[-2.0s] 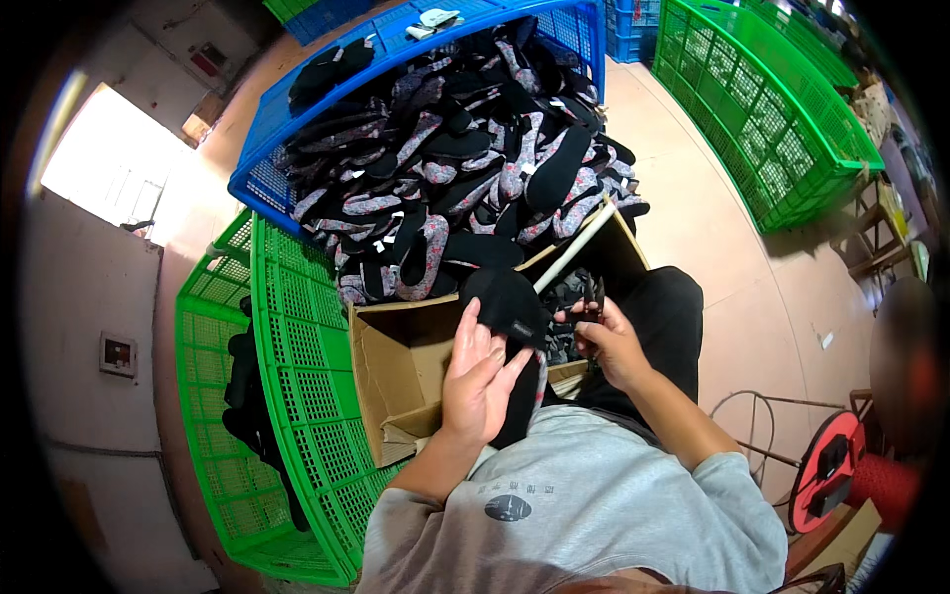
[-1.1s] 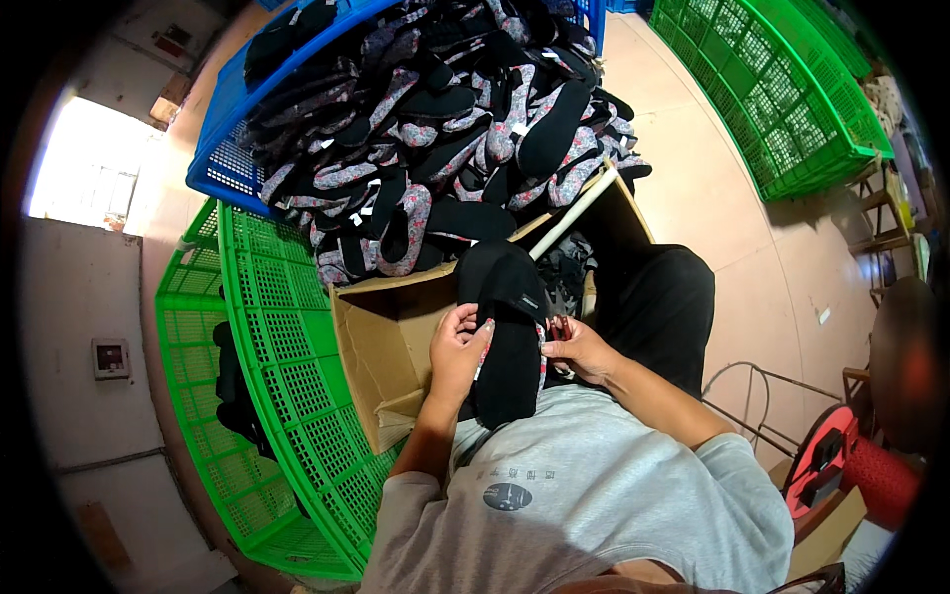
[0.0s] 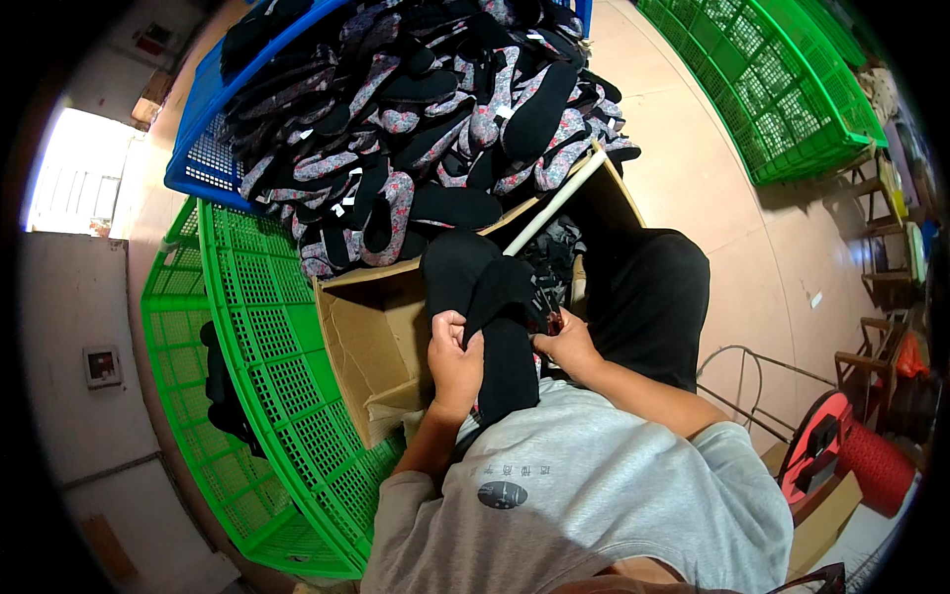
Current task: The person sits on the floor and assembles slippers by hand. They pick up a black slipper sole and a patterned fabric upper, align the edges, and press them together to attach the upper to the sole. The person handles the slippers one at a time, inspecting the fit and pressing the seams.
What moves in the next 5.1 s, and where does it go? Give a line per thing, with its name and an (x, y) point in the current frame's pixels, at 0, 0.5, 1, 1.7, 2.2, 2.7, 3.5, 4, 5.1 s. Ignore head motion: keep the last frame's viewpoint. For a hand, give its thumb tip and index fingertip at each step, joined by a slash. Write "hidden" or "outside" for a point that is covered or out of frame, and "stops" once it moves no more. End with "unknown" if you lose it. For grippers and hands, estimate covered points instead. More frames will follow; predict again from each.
small red-handled thread snips: (551, 316) (543, 315) (565, 293) (540, 309) (538, 308) (536, 306) (533, 298) (542, 295) (535, 275)
left hand: (478, 334)/(465, 321) (501, 299)/(502, 283) (506, 298)/(506, 285) stops
right hand: (532, 340)/(533, 327) (523, 336)/(525, 319) (563, 296)/(559, 280) (534, 321)/(540, 302) (532, 317)/(535, 300) (534, 313)/(535, 301) (533, 311)/(538, 293) (535, 304)/(537, 295) (515, 291)/(536, 265)

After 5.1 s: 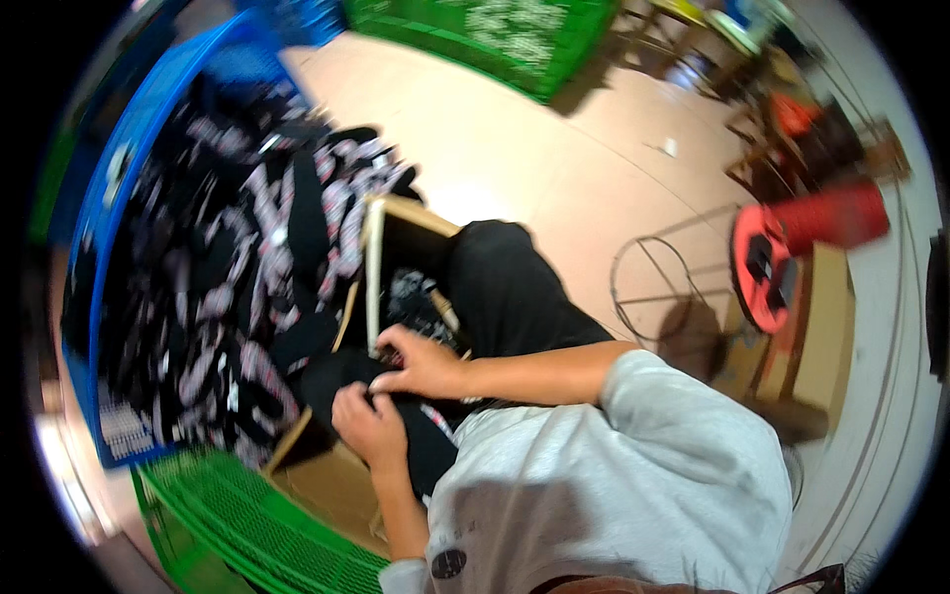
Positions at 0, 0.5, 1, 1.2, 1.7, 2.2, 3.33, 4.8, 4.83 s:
black slipper with floral lining: (407, 425) (391, 417) (388, 413) (383, 414) (381, 426) (373, 422) (340, 413) (395, 426) (394, 427)
small red-handled thread snips: (386, 358) (372, 352) (382, 359) (385, 355) (378, 377) (380, 375) (383, 383) (396, 402) (396, 403)
left hand: (375, 393)/(363, 389) (367, 397)/(351, 391) (353, 400)/(339, 396) (336, 411)/(322, 409) (338, 417)/(315, 413) (347, 431)/(333, 424) (330, 410)/(305, 402) (364, 421)/(356, 420) (364, 421)/(355, 422)
right hand: (379, 385)/(382, 349) (362, 383)/(369, 346) (369, 374)/(375, 362) (373, 363)/(376, 364) (375, 411)/(370, 379) (375, 402)/(372, 378) (380, 409)/(362, 385) (397, 427)/(392, 408) (396, 428)/(392, 409)

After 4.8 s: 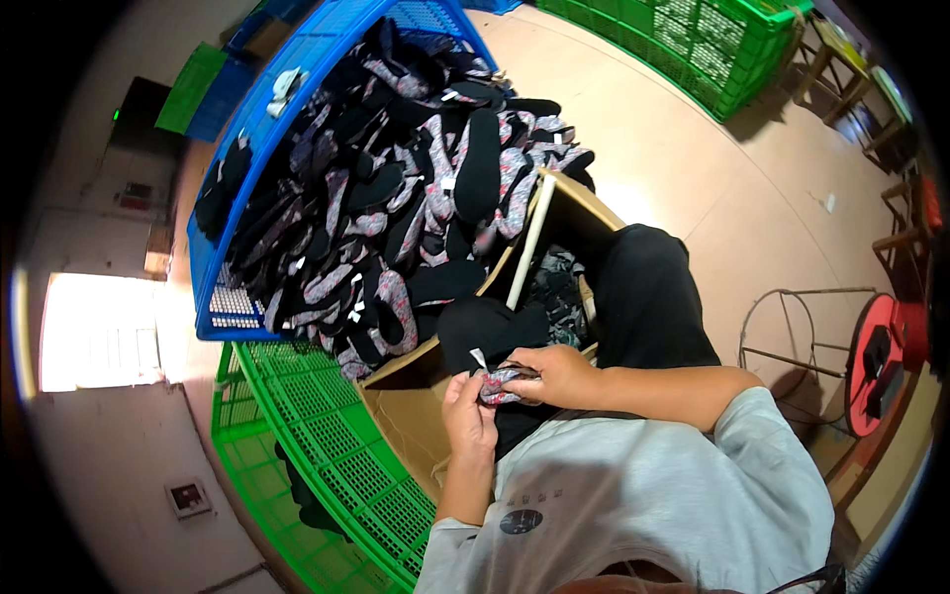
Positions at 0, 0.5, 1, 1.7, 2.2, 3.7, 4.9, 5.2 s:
black slipper with floral lining: (505, 389) (511, 387) (498, 375) (499, 365) (500, 366) (505, 389) (509, 399) (510, 398)
small red-handled thread snips: (517, 368) (516, 361) (498, 324) (507, 312) (514, 312) (542, 350) (500, 377) (497, 379)
left hand: (478, 374)/(470, 372) (479, 369)/(476, 374) (468, 363)/(459, 361) (487, 386)/(477, 378) (489, 385)/(474, 380) (485, 403)/(476, 402) (477, 381)/(474, 380) (481, 377)/(478, 376)
right hand: (508, 391)/(511, 372) (508, 377)/(518, 364) (481, 346)/(491, 342) (486, 331)/(484, 330) (491, 330)/(492, 330) (523, 365)/(533, 374) (510, 393)/(502, 374) (508, 393)/(503, 375)

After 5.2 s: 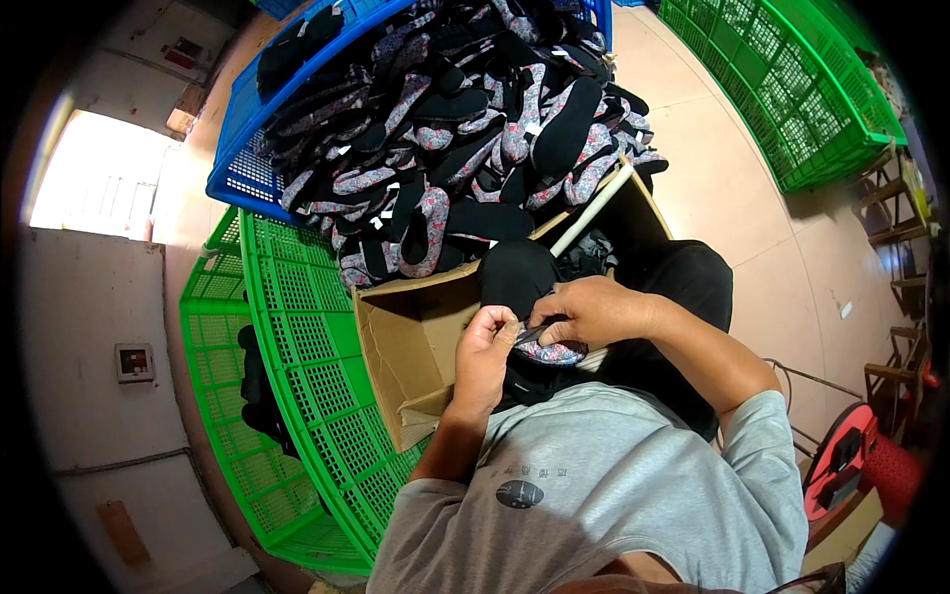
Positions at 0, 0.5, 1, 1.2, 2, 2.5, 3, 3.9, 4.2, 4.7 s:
black slipper with floral lining: (540, 353) (539, 354) (523, 354) (514, 358) (518, 369) (524, 350) (532, 344) (520, 350) (524, 348) (527, 353)
small red-handled thread snips: (536, 330) (535, 329) (562, 304) (553, 304) (542, 326) (554, 326) (567, 336) (564, 344) stops
left hand: (517, 322)/(514, 320) (512, 319)/(510, 318) (442, 356)/(436, 334) (490, 368)/(485, 332) (529, 404)/(524, 362) (531, 377)/(533, 335) (541, 367)/(539, 328) (490, 347)/(488, 326) (486, 346)/(489, 337) (497, 357)/(484, 353)
right hand: (545, 346)/(541, 327) (542, 340)/(537, 328) (540, 342)/(526, 313) (526, 339)/(516, 313) (528, 346)/(530, 325) (544, 344)/(555, 338) (556, 354)/(571, 345) (549, 363)/(541, 335) (555, 361)/(548, 333) (554, 366)/(550, 339)

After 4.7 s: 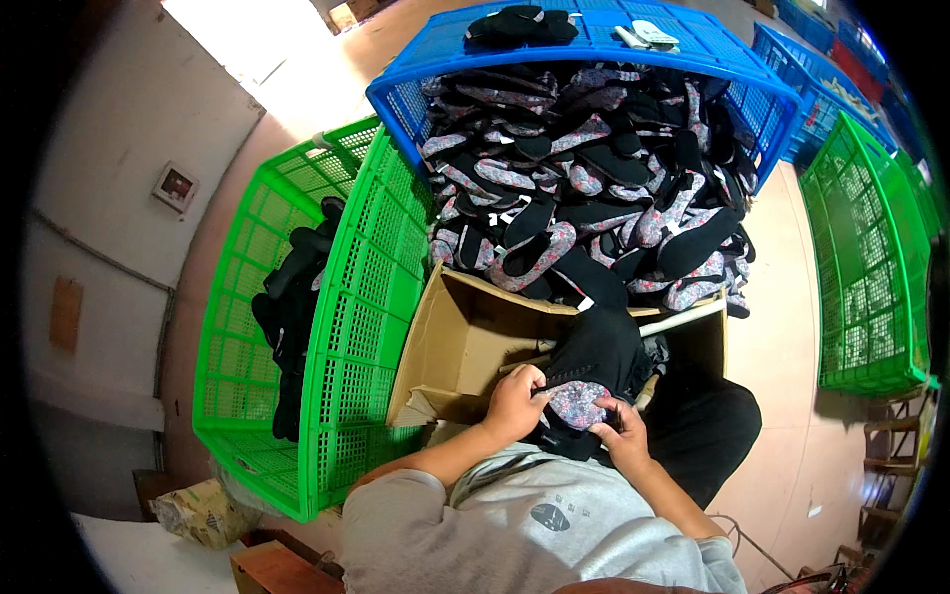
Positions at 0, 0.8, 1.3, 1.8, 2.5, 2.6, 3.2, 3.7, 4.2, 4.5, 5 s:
black slipper with floral lining: (576, 407) (583, 401) (579, 398) (574, 398) (580, 379) (580, 376) (577, 371) (587, 362) (591, 360) (587, 372) (614, 383)
small red-handled thread snips: (612, 417) (614, 396) (618, 398) (610, 397) (610, 384) (609, 382) (597, 376) (597, 393) (606, 387) (608, 395) (648, 398)
left hand: (549, 396)/(541, 387) (580, 419)/(587, 385) (579, 420)/(583, 391) (568, 414)/(578, 388) (580, 343)/(577, 339) (580, 339)/(575, 338) (576, 319)/(574, 321) (576, 331)/(582, 299) (574, 335)/(570, 326) (565, 350)/(560, 345) (598, 383)/(595, 372)
right hand: (590, 429)/(599, 405) (591, 404)/(592, 395) (598, 402)/(607, 384) (594, 405)/(604, 400) (586, 394)/(603, 392) (586, 392)/(602, 390) (578, 387)/(593, 384) (576, 402)/(585, 401) (584, 395)/(594, 395) (589, 403)/(599, 404) (638, 405)/(629, 374)

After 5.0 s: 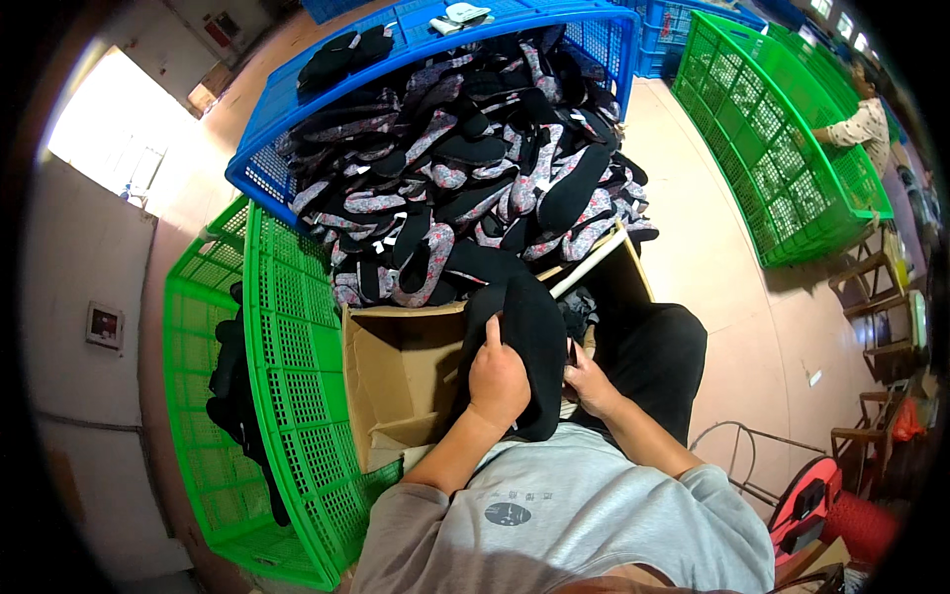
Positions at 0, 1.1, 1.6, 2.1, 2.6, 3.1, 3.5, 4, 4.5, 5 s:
black slipper with floral lining: (533, 353) (561, 334) (555, 336) stops
left hand: (517, 359)/(510, 350) (589, 406)/(570, 397) (583, 410)/(566, 401) (575, 407)/(551, 398) (575, 404)/(562, 394) stops
right hand: (561, 365)/(547, 338) (582, 340)/(568, 341) (573, 346)/(557, 355) (566, 344)/(547, 350) stops

